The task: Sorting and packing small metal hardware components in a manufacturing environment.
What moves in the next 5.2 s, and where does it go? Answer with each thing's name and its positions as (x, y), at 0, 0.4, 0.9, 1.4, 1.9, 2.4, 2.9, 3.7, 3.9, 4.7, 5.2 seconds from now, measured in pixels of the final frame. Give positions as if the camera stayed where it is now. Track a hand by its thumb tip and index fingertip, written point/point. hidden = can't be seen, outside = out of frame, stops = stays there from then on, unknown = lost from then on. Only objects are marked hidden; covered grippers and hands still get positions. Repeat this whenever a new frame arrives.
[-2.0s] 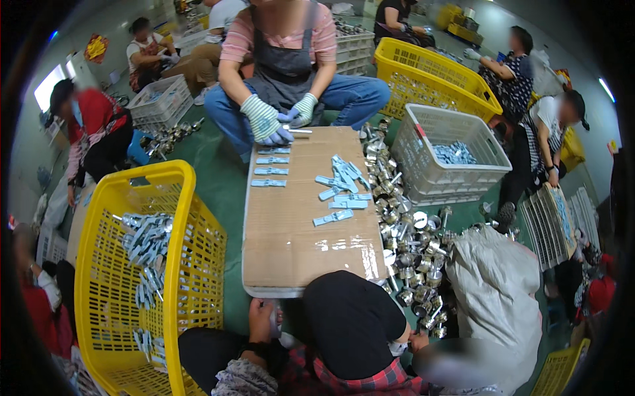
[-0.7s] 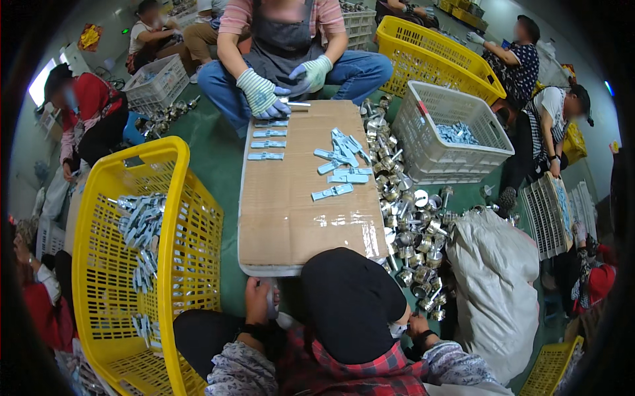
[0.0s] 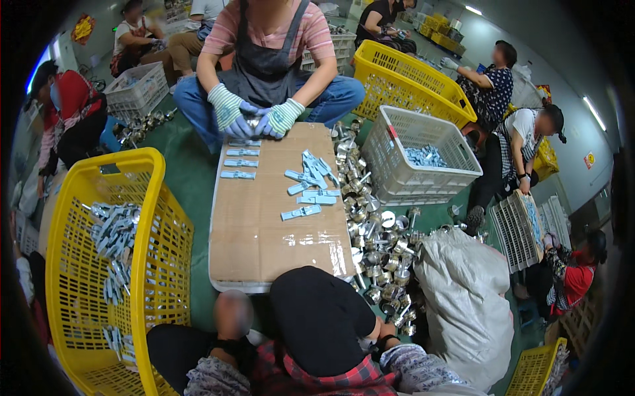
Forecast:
right hand: (384, 317)/(393, 323) (392, 324)/(395, 322) (443, 226)/(435, 224) (341, 300)/(344, 296) (329, 299)/(332, 294) stops

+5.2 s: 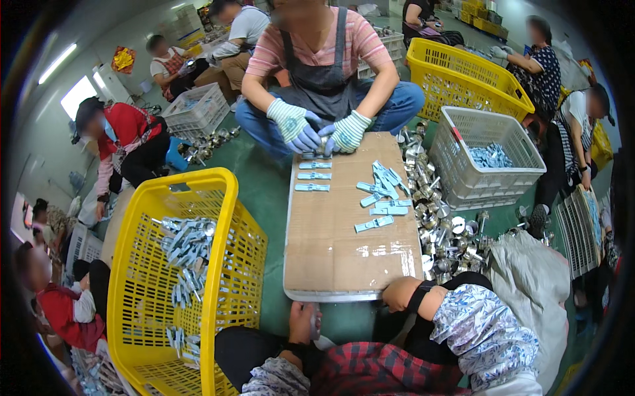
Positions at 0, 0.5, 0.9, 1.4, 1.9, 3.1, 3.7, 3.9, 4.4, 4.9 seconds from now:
clear tape roll: (315, 321) (314, 320) (315, 321) (315, 321) (315, 320) (317, 323) (322, 321) (326, 314) (329, 315) (319, 326)
left hand: (311, 305)/(309, 301) (312, 304)/(311, 300) (312, 304)/(311, 300) (313, 305)/(311, 300) (311, 305)/(311, 301) (312, 307)/(313, 303) (319, 306)/(320, 299) (326, 298)/(328, 293) (327, 300)/(328, 293) (314, 304)/(319, 308)
right hand: (395, 309)/(395, 304) (395, 308)/(394, 303) (395, 309)/(394, 303) (395, 309)/(394, 303) (395, 310)/(395, 303) (392, 306)/(393, 297) (397, 300)/(399, 292) (404, 298)/(402, 289) (403, 299)/(403, 290) (394, 301)/(397, 294)

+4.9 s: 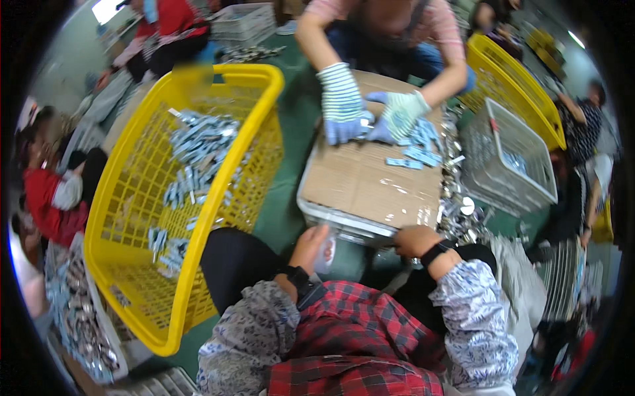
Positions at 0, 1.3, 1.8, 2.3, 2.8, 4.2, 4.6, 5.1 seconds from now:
clear tape roll: (325, 250) (332, 252) (326, 249) (331, 243) (331, 255) (333, 265) (335, 264) (340, 240)
yellow-handled knife: hidden hidden hidden (395, 249) (379, 228) (356, 224) (364, 216) (312, 255)
left hand: (329, 225)/(331, 232) (335, 232)/(338, 230) (325, 251)/(324, 242) (333, 227)/(326, 218) (339, 233)/(342, 235) (336, 249)/(340, 252) (336, 246)/(342, 250) (315, 239)/(328, 235)
right hand: (403, 250)/(406, 245) (405, 251)/(406, 247) (406, 250)/(407, 247) (406, 253)/(410, 248) (378, 238)/(380, 224) (368, 228)/(367, 227) (370, 229)/(373, 221) (323, 269)/(321, 246)

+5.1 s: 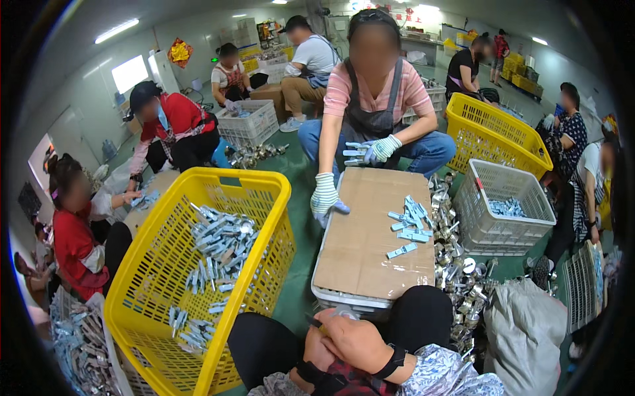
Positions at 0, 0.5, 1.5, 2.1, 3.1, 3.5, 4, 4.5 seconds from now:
clear tape roll: (343, 315) (330, 323) (324, 331) stops
yellow-handled knife: (319, 326) (306, 331) (313, 335) stops
left hand: (322, 316)/(333, 312) (313, 326)/(317, 317) (300, 316)/(308, 317) (302, 318)/(309, 319) stops
right hand: (329, 336)/(325, 318) (317, 356)/(294, 341) (431, 360)/(437, 353) (428, 369)/(433, 363) (427, 378)/(428, 374) (423, 374)/(421, 367) (426, 378)/(425, 366) (430, 379)/(427, 370)

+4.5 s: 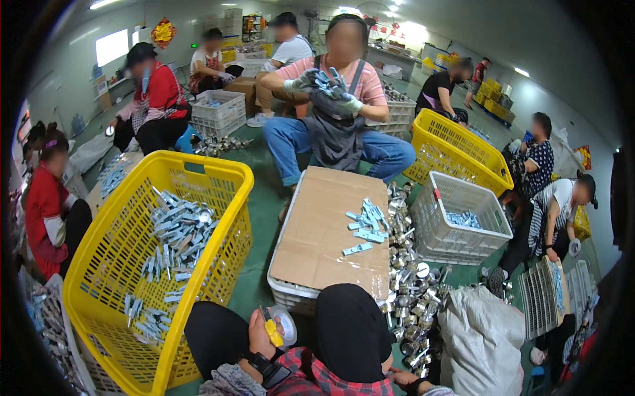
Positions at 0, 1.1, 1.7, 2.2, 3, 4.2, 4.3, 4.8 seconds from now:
yellow-handled knife: (272, 330) (269, 330) (268, 329) (267, 330) (260, 330) (289, 326) stops
left hand: (260, 310)/(268, 311) (258, 311)/(265, 311) (256, 310)/(264, 309) (255, 310)/(263, 310) (250, 313)/(257, 312) (273, 308)/(280, 305) stops
right hand: (386, 378)/(382, 369) (384, 381)/(378, 371) (383, 379)/(379, 369) (380, 379)/(375, 369) (412, 332)/(408, 330) (406, 324)/(405, 325) (404, 322)/(404, 323) (403, 327)/(403, 329)

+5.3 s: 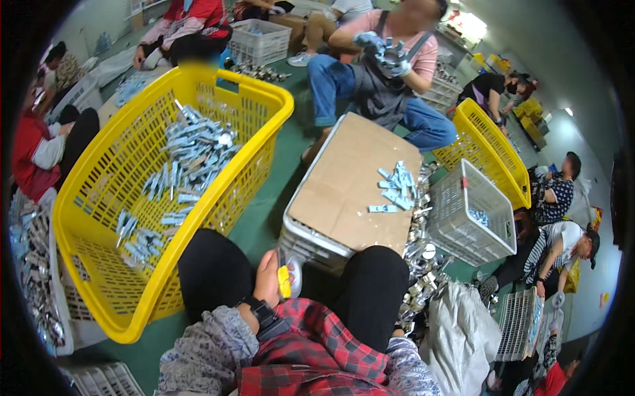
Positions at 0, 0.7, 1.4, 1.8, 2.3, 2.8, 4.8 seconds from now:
clear tape roll: (291, 276) (289, 273) (289, 274) (290, 274) (289, 273) (289, 275) (343, 163)
yellow-handled knife: (284, 278) (283, 277) (283, 277) (283, 276) (284, 276) (283, 277) (370, 193)
left hand: (275, 251)/(284, 253) (276, 251)/(283, 253) (275, 249)/(282, 253) (275, 250)/(283, 253) (275, 249)/(282, 252) (274, 250)/(281, 254) (349, 139)/(352, 143)
right hand: (401, 315)/(399, 317) (396, 311)/(394, 314) (393, 314)/(391, 317) (393, 314)/(392, 317) (392, 314)/(392, 317) (390, 313)/(389, 316) (371, 200)/(367, 198)

